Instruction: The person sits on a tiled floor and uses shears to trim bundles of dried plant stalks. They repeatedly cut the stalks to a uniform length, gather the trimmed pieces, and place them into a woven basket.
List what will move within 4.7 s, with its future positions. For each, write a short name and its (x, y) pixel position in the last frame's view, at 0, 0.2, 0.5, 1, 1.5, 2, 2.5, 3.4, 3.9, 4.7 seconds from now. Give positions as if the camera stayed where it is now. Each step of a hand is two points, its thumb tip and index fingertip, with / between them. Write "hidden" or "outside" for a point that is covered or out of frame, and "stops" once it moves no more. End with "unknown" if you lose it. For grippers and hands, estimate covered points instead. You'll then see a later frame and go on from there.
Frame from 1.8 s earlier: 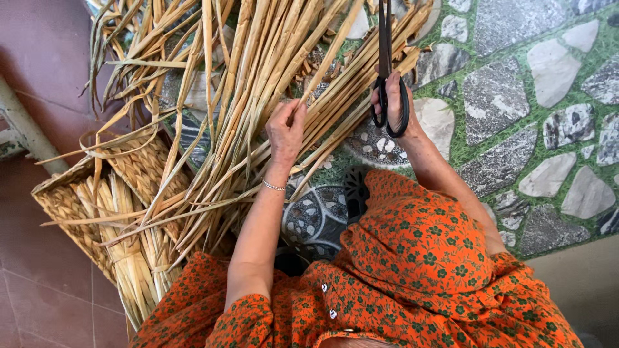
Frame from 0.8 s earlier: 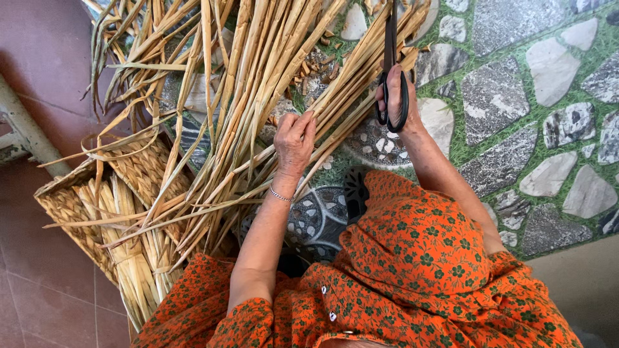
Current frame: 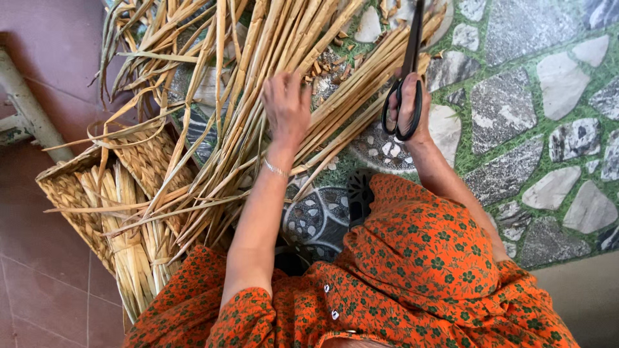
black shears: (408, 73) (401, 77) (396, 77) (378, 81) (384, 80) (417, 74) (406, 80) (394, 76) (400, 73) (382, 91)
single dried stalk: hidden (297, 75) (301, 76) (330, 88) (336, 88) (338, 99) hidden hidden hidden hidden
single dried stalk: hidden hidden hidden hidden hidden (322, 44) (320, 47) (334, 83) (339, 87) hidden
left hand: (310, 87)/(301, 76) (291, 67)/(280, 55) (297, 84)/(298, 85) (327, 96)/(327, 94) (333, 98)/(333, 94) (331, 107)/(331, 100) (312, 68)/(309, 58) (326, 101)/(323, 96) (330, 103)/(328, 99) (301, 79)/(300, 75)
right hand: (415, 76)/(396, 76) (407, 81)/(389, 82) (402, 83)/(386, 77) (381, 92)/(372, 77) (387, 92)/(379, 78) (421, 82)/(399, 82) (409, 89)/(394, 85) (398, 84)/(392, 63) (401, 83)/(393, 79) (390, 93)/(375, 105)

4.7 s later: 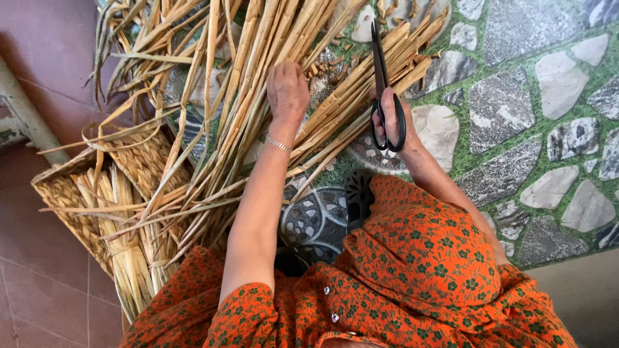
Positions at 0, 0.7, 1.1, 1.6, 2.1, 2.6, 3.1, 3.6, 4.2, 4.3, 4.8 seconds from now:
black shears: (382, 87) (391, 72) (392, 73) (389, 77) (396, 73) (381, 84) (396, 69) (403, 66) (399, 65) (399, 67) (458, 68)
single dried stalk: (302, 60) (314, 80) (317, 86) (322, 84) hidden hidden hidden hidden hidden hidden hidden
single dried stalk: hidden hidden hidden hidden hidden (305, 52) (323, 82) (323, 92) (318, 96) (317, 98) (308, 90)
left hand: (299, 75)/(298, 71) (299, 93)/(306, 90) (301, 95)/(309, 93) (311, 94)/(315, 93) (320, 91)/(316, 85) (299, 65)/(300, 66) (311, 98)/(319, 103) (312, 104)/(318, 114) (304, 106)/(308, 119) (302, 107)/(306, 120) (317, 122)/(295, 92)
right hand: (390, 89)/(374, 101) (394, 83)/(390, 65) (393, 85)/(391, 67) (387, 89)/(383, 76) (399, 82)/(381, 79) (396, 86)/(370, 90) (399, 79)/(395, 57) (396, 77)/(395, 65) (399, 77)/(395, 66) (399, 79)/(394, 71) (450, 61)/(462, 53)

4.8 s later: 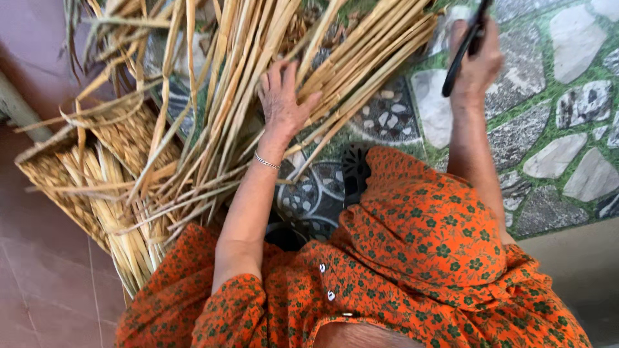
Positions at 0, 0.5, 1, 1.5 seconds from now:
bundle of dried stalks: (340, 79) (327, 90) (320, 91) (359, 66)
left hand: (316, 97)/(292, 64) (338, 135)/(307, 78) (318, 109)/(305, 91) (353, 108)/(351, 72)
right hand: (461, 27)/(475, 18) (463, 54)/(486, 23) (357, 107)/(364, 109) (346, 79)/(335, 64)

